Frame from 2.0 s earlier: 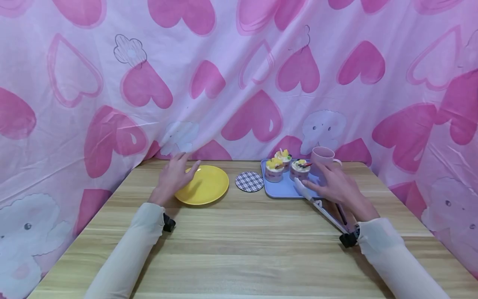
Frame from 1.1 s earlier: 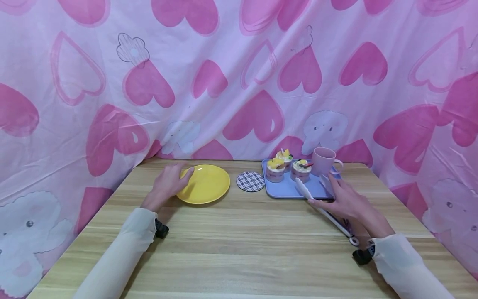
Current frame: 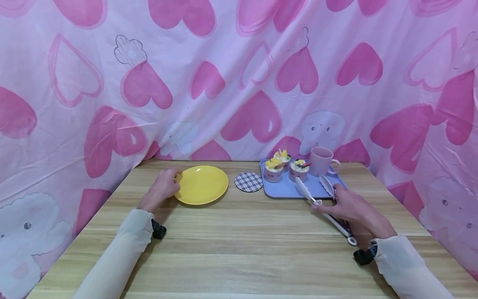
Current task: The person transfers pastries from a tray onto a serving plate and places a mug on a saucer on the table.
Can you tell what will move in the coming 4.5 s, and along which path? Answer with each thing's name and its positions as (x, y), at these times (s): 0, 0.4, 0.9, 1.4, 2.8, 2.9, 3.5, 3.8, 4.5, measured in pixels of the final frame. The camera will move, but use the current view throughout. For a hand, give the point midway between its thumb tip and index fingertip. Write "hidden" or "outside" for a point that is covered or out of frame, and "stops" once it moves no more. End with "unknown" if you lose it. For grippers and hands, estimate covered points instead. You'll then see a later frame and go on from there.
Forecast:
metal tongs with white tips: (327, 209) (325, 205) (322, 194) (321, 194) (319, 189) (319, 189) (319, 189) (318, 189) (317, 186)

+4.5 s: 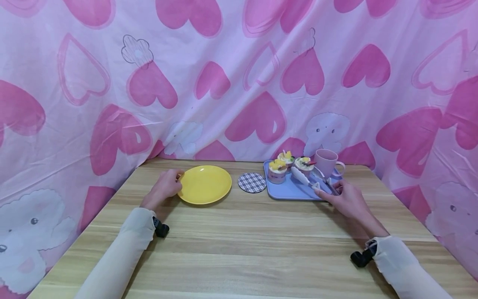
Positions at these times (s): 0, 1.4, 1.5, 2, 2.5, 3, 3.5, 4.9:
metal tongs with white tips: (321, 188) (319, 182) (318, 181) (313, 178) (305, 174) (296, 174) (287, 175) (269, 184)
cup pastry with red fruit topping: (304, 166) (302, 157) (301, 155) (295, 153) (286, 150) (277, 150) (268, 150) (248, 162)
right hand: (327, 191) (325, 185) (324, 184) (318, 182) (310, 177) (302, 176) (293, 177) (272, 186)

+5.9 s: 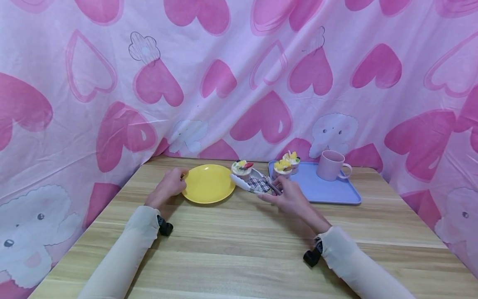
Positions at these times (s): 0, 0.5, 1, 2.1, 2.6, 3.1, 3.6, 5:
metal tongs with white tips: (264, 190) (259, 192) (255, 191) (246, 188) (240, 187) (236, 185) (232, 183) (228, 184)
cup pastry with red fruit topping: (242, 170) (237, 173) (234, 172) (226, 171) (222, 170) (219, 168) (215, 167) (211, 169)
right hand: (266, 193) (261, 194) (258, 194) (249, 191) (244, 190) (240, 189) (236, 187) (231, 187)

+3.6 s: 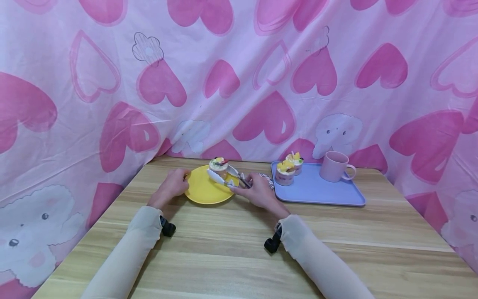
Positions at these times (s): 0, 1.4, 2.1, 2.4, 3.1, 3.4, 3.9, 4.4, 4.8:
metal tongs with white tips: (235, 184) (230, 184) (234, 184) (238, 186) (245, 187) (251, 189) (262, 190) (274, 191) (280, 189)
right hand: (239, 187) (234, 188) (238, 188) (243, 189) (249, 189) (254, 191) (265, 191) (277, 191) (284, 190)

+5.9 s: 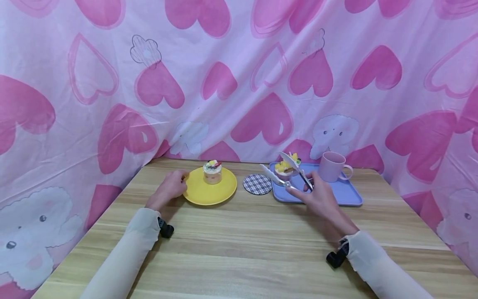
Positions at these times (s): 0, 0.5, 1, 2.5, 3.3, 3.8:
metal tongs with white tips: (294, 184) (297, 184) (298, 185) (300, 186) (302, 192) (302, 191)
right hand: (298, 186) (301, 186) (302, 187) (305, 189) (307, 195) (306, 195)

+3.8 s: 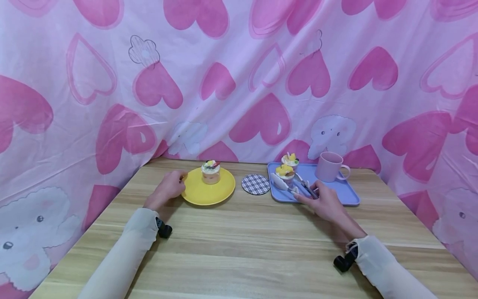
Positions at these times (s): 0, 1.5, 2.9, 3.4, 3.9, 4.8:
metal tongs with white tips: (300, 191) (298, 190) (284, 193) (278, 193) (273, 193) (261, 193)
cup pastry with yellow mango topping: (285, 174) (283, 172) (268, 174) (262, 173) (257, 174) (245, 174)
right hand: (304, 195) (301, 194) (288, 196) (281, 196) (277, 196) (265, 196)

